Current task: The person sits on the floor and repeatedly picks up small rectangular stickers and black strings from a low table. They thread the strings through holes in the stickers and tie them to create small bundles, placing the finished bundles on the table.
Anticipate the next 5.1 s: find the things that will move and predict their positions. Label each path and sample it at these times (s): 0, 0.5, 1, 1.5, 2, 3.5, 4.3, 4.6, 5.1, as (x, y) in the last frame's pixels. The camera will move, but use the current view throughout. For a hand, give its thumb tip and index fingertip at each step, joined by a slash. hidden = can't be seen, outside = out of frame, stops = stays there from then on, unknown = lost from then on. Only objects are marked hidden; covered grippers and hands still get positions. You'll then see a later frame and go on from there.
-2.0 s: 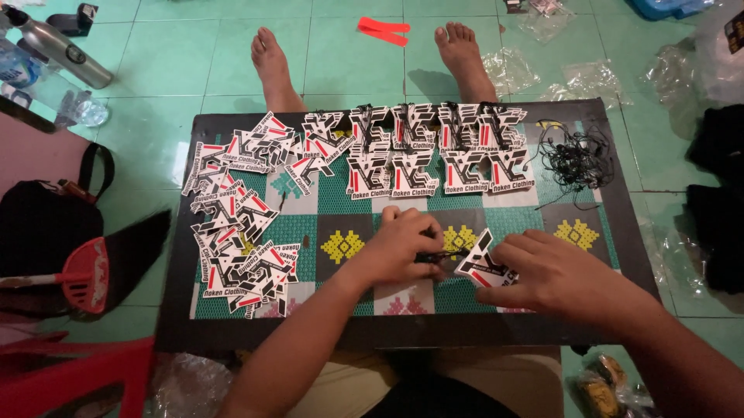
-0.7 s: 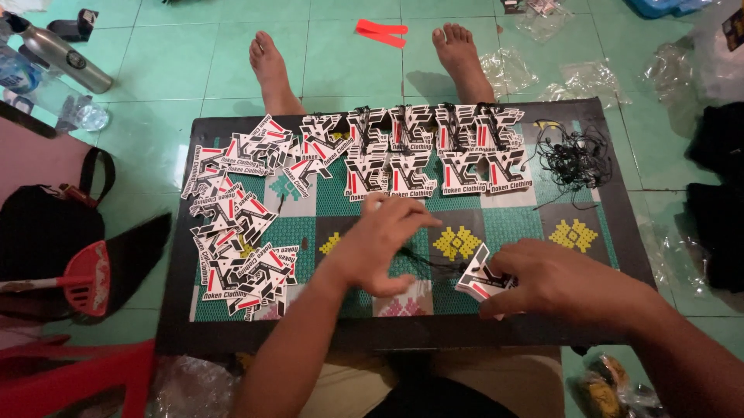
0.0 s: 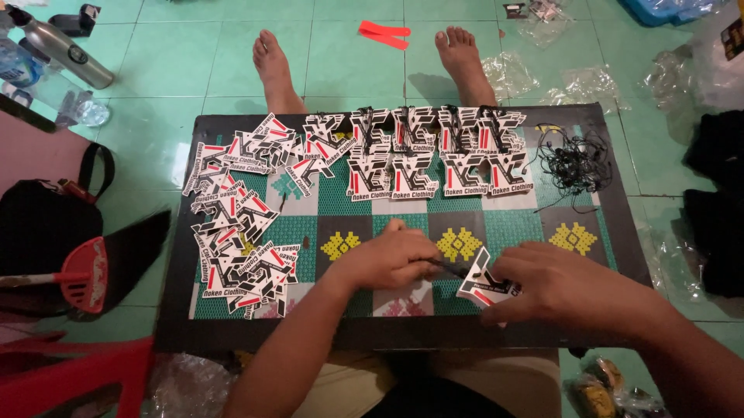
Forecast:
stack of logo stickers with black strings: (486, 282) (499, 282) (481, 287) (473, 284) (472, 288) (479, 265) (368, 234) (356, 231) (357, 233)
single white, red and black logo sticker: (303, 174) (303, 174) (303, 174) (303, 174) (303, 174) (303, 174) (303, 174) (292, 176) (296, 257)
left hand: (432, 263)/(428, 279) (425, 247)/(411, 271) (424, 241)/(411, 259) (408, 220)/(397, 236) (403, 205)/(394, 220) (403, 203)/(384, 219) (311, 203)/(300, 215) (319, 199)/(307, 214) (317, 201)/(297, 220)
right hand: (506, 319)/(485, 315) (522, 320)/(500, 320) (496, 321)/(475, 315) (493, 308)/(467, 304) (485, 315)/(464, 310) (497, 301)/(468, 288) (386, 249)/(363, 260) (375, 247)/(349, 254) (375, 255)/(352, 255)

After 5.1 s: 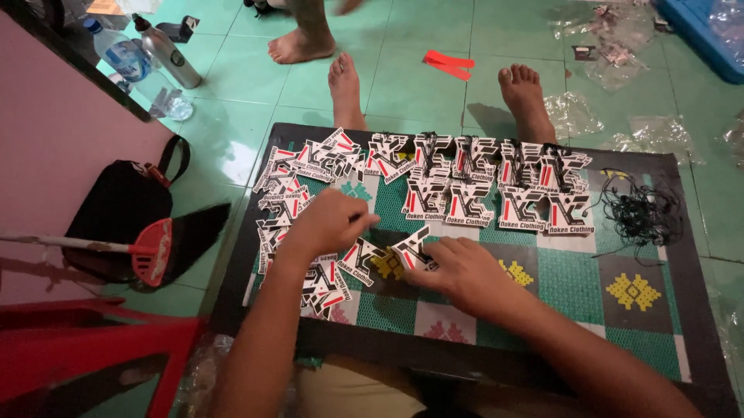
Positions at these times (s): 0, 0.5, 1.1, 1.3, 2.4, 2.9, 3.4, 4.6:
stack of logo stickers with black strings: (414, 252) (387, 227) (381, 223) (380, 215) (394, 204) (393, 203) (393, 203) (379, 213)
single white, red and black logo sticker: (360, 260) (360, 260) (360, 260) (360, 260) (360, 260) (360, 260) (360, 260) (376, 295)
left hand: (381, 217)/(358, 231) (361, 196)/(351, 200) (362, 120)/(345, 137) (395, 109)/(367, 124) (412, 108)/(394, 120) (417, 109)/(399, 122) (417, 109)/(398, 125) (378, 306)/(377, 284)
right hand: (428, 276)/(406, 273) (392, 249)/(372, 244) (378, 245)/(368, 239) (374, 240)/(364, 224) (380, 232)/(377, 224) (377, 224)/(378, 218) (381, 222)/(378, 217) (504, 309)/(504, 288)

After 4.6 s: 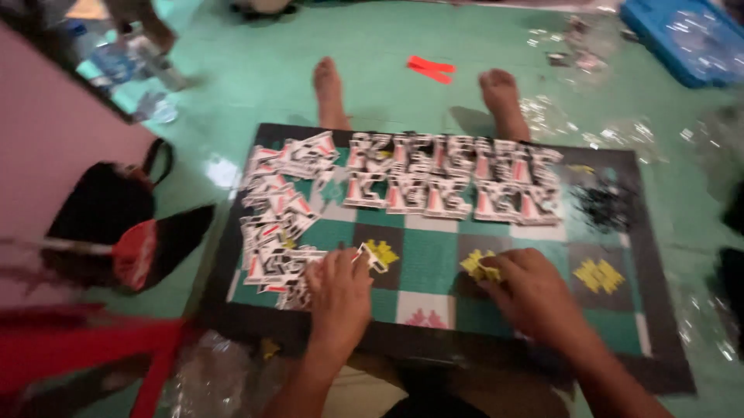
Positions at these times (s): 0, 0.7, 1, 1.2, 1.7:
single white, red and black logo sticker: (365, 260) (413, 290) (455, 289) (497, 281) (509, 261)
single black string: hidden (610, 255) (613, 254) (627, 249) (670, 211)
left hand: (367, 281)/(367, 260) (405, 288)/(398, 285) (446, 284)/(441, 286) (490, 289)/(485, 275) (499, 263)/(501, 243)
right hand: (486, 282)/(486, 263) (618, 258)/(634, 261) (633, 254)/(633, 278) (648, 250)/(652, 252) (696, 214)/(690, 193)

